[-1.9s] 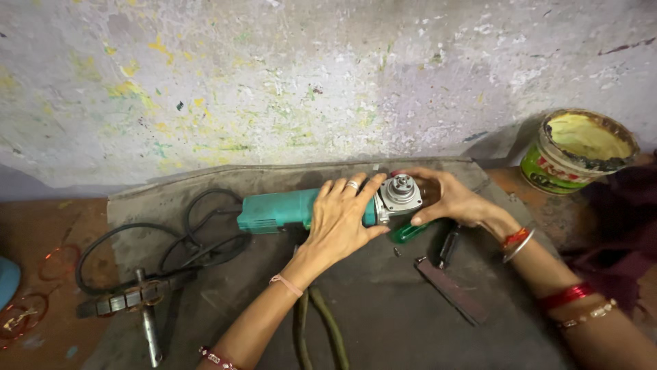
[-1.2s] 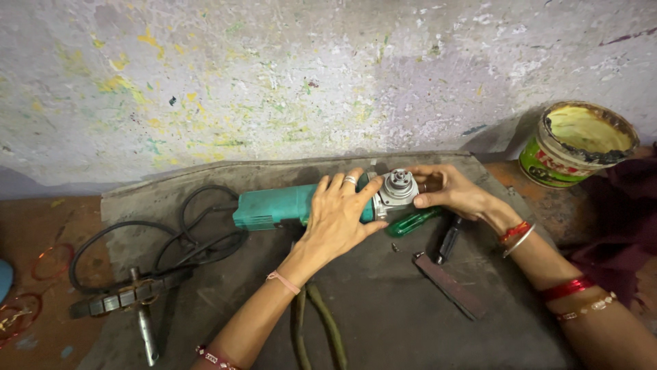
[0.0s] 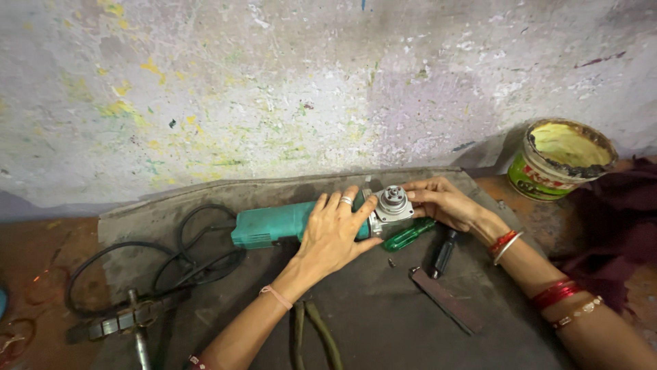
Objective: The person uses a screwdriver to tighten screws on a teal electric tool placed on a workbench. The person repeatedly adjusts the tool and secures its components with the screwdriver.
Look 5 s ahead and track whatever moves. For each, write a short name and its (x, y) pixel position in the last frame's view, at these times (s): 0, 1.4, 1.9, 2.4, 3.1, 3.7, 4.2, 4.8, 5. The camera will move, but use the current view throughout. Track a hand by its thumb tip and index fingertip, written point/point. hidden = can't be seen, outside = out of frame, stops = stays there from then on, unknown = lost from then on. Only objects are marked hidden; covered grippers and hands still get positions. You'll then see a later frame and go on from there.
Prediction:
right hand: (410, 194)/(394, 191) (426, 167)/(398, 182) (428, 163)/(409, 186) (425, 170)/(386, 179) (423, 169)/(401, 183) (420, 179)/(395, 176) (424, 172)/(392, 186) (422, 181)/(383, 183) (430, 167)/(401, 183)

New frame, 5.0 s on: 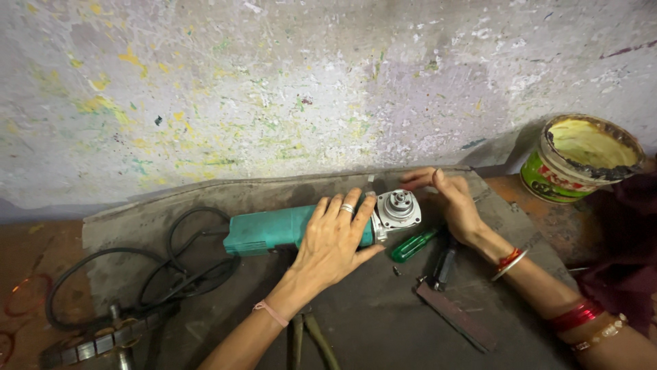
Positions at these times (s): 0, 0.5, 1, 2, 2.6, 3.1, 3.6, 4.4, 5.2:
right hand: (440, 170)/(407, 187) (432, 175)/(414, 188) (415, 228)/(393, 193) (406, 237)/(388, 192) (404, 243)/(387, 187) (406, 234)/(391, 193) (439, 170)/(407, 167) (443, 166)/(441, 165) (469, 274)/(443, 266)

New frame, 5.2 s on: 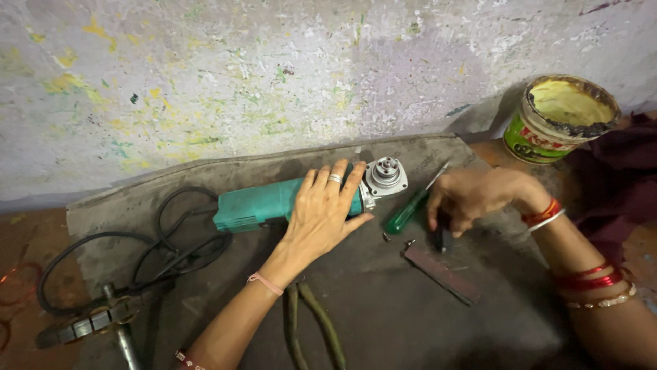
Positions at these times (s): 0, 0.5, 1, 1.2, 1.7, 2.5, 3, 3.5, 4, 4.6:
green-handled screwdriver: (414, 203) (407, 215) (409, 219) (426, 200) (444, 171) stops
left hand: (370, 217)/(359, 163) (368, 218)/(359, 160) (371, 212)/(363, 168) (371, 213)/(363, 168) (367, 222)/(360, 158) (367, 218)/(357, 160) (370, 215)/(355, 155) (364, 222)/(355, 154) (333, 211)/(320, 164) (331, 208)/(326, 160)
right hand: (457, 237)/(431, 231) (422, 226)/(408, 215) (418, 234)/(393, 216) (429, 219)/(409, 202) (413, 248)/(403, 228) (412, 243)/(407, 234) (413, 244)/(405, 232) (400, 206)/(384, 142) (385, 198)/(389, 143) (394, 208)/(396, 175)

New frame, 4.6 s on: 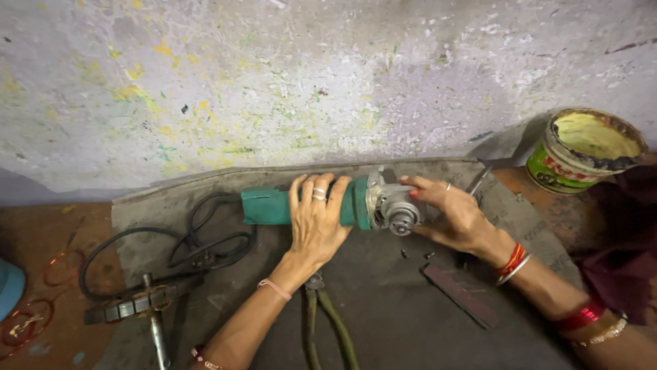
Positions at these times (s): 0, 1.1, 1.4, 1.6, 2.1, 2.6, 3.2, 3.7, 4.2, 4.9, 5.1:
left hand: (350, 220)/(348, 176) (356, 233)/(352, 181) (369, 240)/(351, 184) (368, 243)/(356, 185) (363, 233)/(354, 180) (370, 232)/(356, 176) (369, 238)/(357, 179) (376, 236)/(367, 177) (374, 239)/(370, 177) (379, 245)/(369, 178) (380, 241)/(374, 179)
right hand: (411, 224)/(414, 193) (413, 220)/(397, 201) (416, 231)/(386, 203) (416, 236)/(388, 193) (413, 233)/(384, 186) (396, 227)/(385, 184) (393, 232)/(381, 192) (395, 244)/(376, 196) stops

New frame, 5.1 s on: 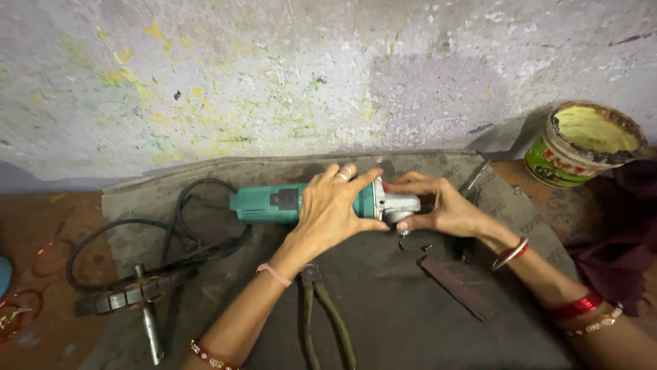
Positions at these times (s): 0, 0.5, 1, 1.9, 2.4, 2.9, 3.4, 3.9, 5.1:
small dark screw: (427, 248) (424, 248) (421, 249) (390, 205) (384, 204) stops
left hand: (383, 231)/(378, 169) (380, 234)/(373, 163) (371, 230)/(371, 163) (384, 219)/(375, 164) (372, 230)/(372, 160) (373, 228)/(369, 164) (375, 229)/(370, 164) (372, 228)/(366, 162) (373, 226)/(370, 169)
right hand: (399, 232)/(382, 189) (436, 260)/(419, 243) (430, 256)/(419, 244) (398, 208)/(393, 197) (394, 207)/(389, 197) (391, 209)/(387, 200) (389, 212)/(389, 200) (391, 207)/(388, 199) (390, 205)/(392, 197)

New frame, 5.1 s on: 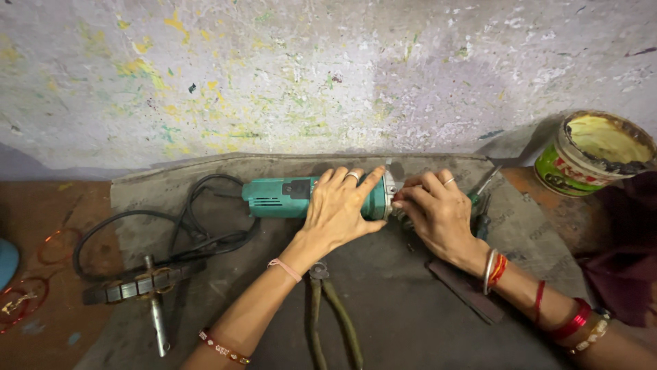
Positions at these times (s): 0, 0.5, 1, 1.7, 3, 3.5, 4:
green-handled screwdriver: (473, 195) (473, 195) (473, 195) (463, 208) (477, 164) (483, 163) (468, 160)
left hand: (381, 223)/(381, 166) (380, 223)/(380, 164) (381, 222)/(379, 164) (386, 224)/(378, 162) (388, 200)/(376, 157) stops
right hand: (399, 203)/(402, 195) (399, 201)/(397, 193) (398, 204)/(401, 196) (481, 208)/(451, 196) (494, 163)/(493, 151) (481, 175)/(474, 156) (467, 167)/(461, 149)

